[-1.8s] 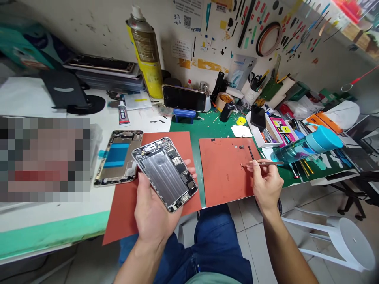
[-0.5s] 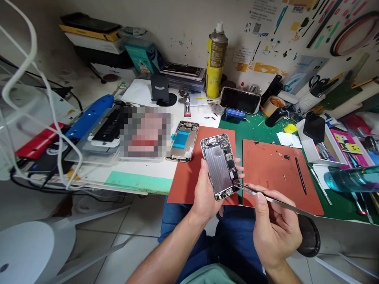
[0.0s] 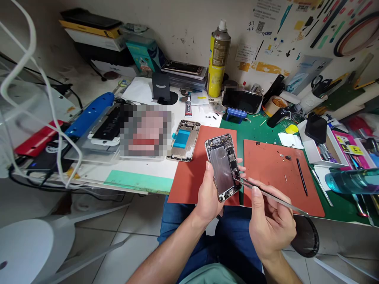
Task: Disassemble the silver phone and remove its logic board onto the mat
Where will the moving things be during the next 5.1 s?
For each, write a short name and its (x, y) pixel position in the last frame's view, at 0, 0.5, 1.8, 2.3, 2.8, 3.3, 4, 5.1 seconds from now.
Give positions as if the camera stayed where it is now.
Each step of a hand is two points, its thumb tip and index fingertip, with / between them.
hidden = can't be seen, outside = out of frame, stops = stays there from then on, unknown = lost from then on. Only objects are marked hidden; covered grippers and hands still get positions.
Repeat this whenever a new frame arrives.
opened silver phone: (223, 167) (223, 167) (223, 168) (228, 176) (225, 177) (220, 175) stops
metal tweezers: (272, 196) (271, 191) (271, 188) (272, 179) (246, 185) (222, 177) (238, 190) (255, 217)
black speaker module: (237, 181) (237, 180) (237, 184) (235, 196) (215, 198) hidden hidden hidden
phone logic board: (232, 159) (232, 159) (230, 159) (238, 172) (230, 180) (230, 176) (225, 175) (225, 178)
left hand: (209, 158)/(240, 159) (210, 157)/(239, 158) (210, 155)/(235, 155) (227, 157)/(231, 160) (220, 165)/(224, 159) (213, 199)/(214, 183) (213, 194)/(216, 192) (215, 192)/(217, 197)
right hand: (250, 193)/(258, 186) (254, 189)/(259, 183) (261, 187)/(265, 183) (265, 187)/(261, 191) (237, 190)/(233, 191) (218, 186)/(219, 190) (221, 192)/(223, 185) (238, 210)/(243, 207)

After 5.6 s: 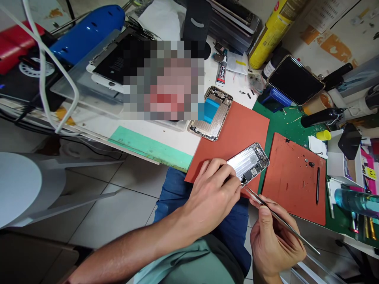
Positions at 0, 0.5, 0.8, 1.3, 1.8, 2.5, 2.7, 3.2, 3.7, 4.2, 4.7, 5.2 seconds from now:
opened silver phone: (245, 166) (245, 165) (245, 165) (244, 165) (245, 165) (263, 173) (257, 172) (254, 171) (255, 172) (255, 172) (255, 172) (266, 186)
metal tweezers: (281, 220) (282, 215) (279, 210) (288, 218) (261, 185) (331, 177) (318, 171) (313, 168) (313, 168) (311, 229) (260, 210) (278, 221)
small metal bracket: (243, 183) (243, 183) (242, 183) (242, 182) (245, 186) (317, 180) (310, 176) (307, 176) (306, 177) stops
black speaker module: hidden hidden hidden hidden hidden (246, 189) (242, 187) (238, 187) (239, 187) (239, 189) (239, 189) (255, 208)
phone logic board: (253, 171) (253, 171) (253, 171) (252, 171) (252, 171) (260, 176) (256, 175) (252, 174) (253, 175) (254, 176) (254, 176) (268, 185)
left hand: (240, 183)/(239, 188) (239, 183)/(239, 187) (238, 183)/(239, 188) (239, 182)/(239, 186) (239, 183)/(240, 186) (243, 172)/(247, 169) (241, 163)/(242, 161) (241, 161)/(233, 164) (242, 162)/(234, 165) (236, 179)/(240, 161) (231, 192)/(239, 170) (239, 210)/(232, 174)
right hand: (262, 206)/(267, 206) (264, 203)/(271, 204) (265, 200)/(269, 202) (270, 207)/(276, 207) (249, 186)/(245, 184) (317, 180)/(308, 183) (307, 174)/(303, 178) (305, 174)/(301, 178) (304, 172)/(306, 180) (295, 220)/(280, 222) (249, 202)/(232, 203) (260, 210)/(242, 215)

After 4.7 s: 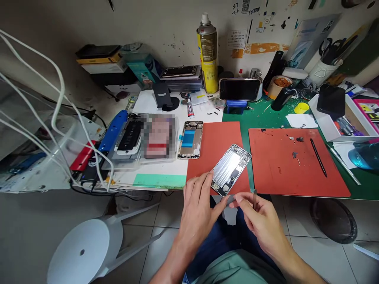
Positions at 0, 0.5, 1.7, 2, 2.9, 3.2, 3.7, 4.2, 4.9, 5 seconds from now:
opened silver phone: (230, 170) (240, 176) (234, 184) (233, 185) (232, 184) (231, 183) (228, 183) (228, 184) (235, 184) (233, 185)
metal tweezers: (255, 200) (271, 203) hidden hidden (269, 194) (288, 190) (343, 165) (332, 181) (349, 190) (342, 181)
black speaker module: (226, 189) (242, 199) (245, 205) (244, 204) (244, 203) (259, 202) (320, 177) (318, 175) stops
phone logic board: (236, 173) (249, 175) (242, 178) (241, 179) (240, 177) (240, 177) (236, 177) (236, 177) (242, 177) (240, 177)
left hand: (224, 193)/(216, 172) (223, 203)/(213, 177) (219, 175)/(243, 173) (220, 175)/(242, 173) (218, 173)/(241, 173) (217, 173)/(238, 171) (219, 175)/(230, 168) (219, 176)/(230, 168) (221, 175)/(236, 170) (220, 175)/(236, 170)
right hand: (237, 195)/(232, 202) (244, 198)/(239, 209) (252, 199)/(241, 191) (250, 197)/(243, 195) (248, 194)/(244, 193) (260, 191)/(257, 194) (322, 165)/(319, 167) (318, 178)/(319, 180) (328, 184)/(329, 187) (332, 183)/(333, 184)

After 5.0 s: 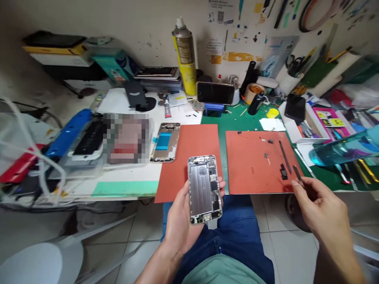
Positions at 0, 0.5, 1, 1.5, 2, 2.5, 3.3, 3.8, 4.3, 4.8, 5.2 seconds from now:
metal tweezers: (300, 179) (297, 159) (296, 167) stops
left hand: (192, 180)/(210, 173) (193, 181)/(212, 175) (191, 181)/(215, 176) (193, 184)/(217, 178) (193, 183)/(217, 177) (193, 182)/(217, 177) (194, 183)/(217, 177) (195, 182)/(218, 178) (195, 183)/(215, 175) (195, 187)/(207, 174) (196, 188)/(208, 174)
right hand: (293, 181)/(295, 182) (296, 163)/(294, 161) (245, 198)/(242, 196) (228, 201)/(223, 197) (229, 199)/(220, 193) (226, 201)/(218, 195) (224, 201)/(217, 198) (224, 198)/(220, 194) (219, 203)/(215, 204) (221, 201)/(219, 207) (222, 202)/(218, 204)

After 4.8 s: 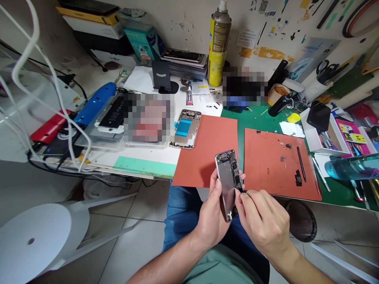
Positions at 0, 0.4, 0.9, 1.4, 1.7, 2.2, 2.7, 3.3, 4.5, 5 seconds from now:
opened silver phone: (229, 185) (229, 185) (228, 184) (229, 184) (228, 185) (228, 185) (228, 185) (236, 194) (233, 194) (232, 194)
phone logic board: (237, 176) (237, 176) (237, 176) (237, 175) (237, 175) (237, 174) (239, 175) (248, 177) (247, 181) (245, 180)
right hand: (240, 194)/(239, 199) (240, 195)/(237, 196) (243, 197)/(236, 193) (245, 196)/(235, 192) (240, 197)/(234, 192) (241, 189)/(240, 185) (238, 181)/(240, 177) (251, 186)/(251, 187) (248, 195)/(247, 194) (247, 195)/(247, 192)

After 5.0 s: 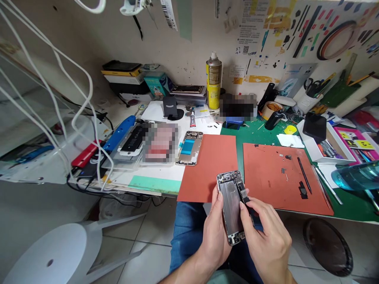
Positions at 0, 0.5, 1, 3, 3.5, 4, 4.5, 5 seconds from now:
opened silver phone: (233, 208) (230, 201) (228, 189) (226, 184) stops
phone logic board: (243, 193) (241, 193) (238, 186) (236, 182) stops
precision screwdriver: hidden hidden hidden outside (348, 192) (292, 185) (263, 174) (221, 173)
left hand: (221, 191)/(228, 181) (220, 184)/(224, 175) (226, 178)/(224, 168) unknown
right hand: (246, 209)/(245, 205) (242, 208)/(248, 199) (241, 211)/(245, 200) outside unknown

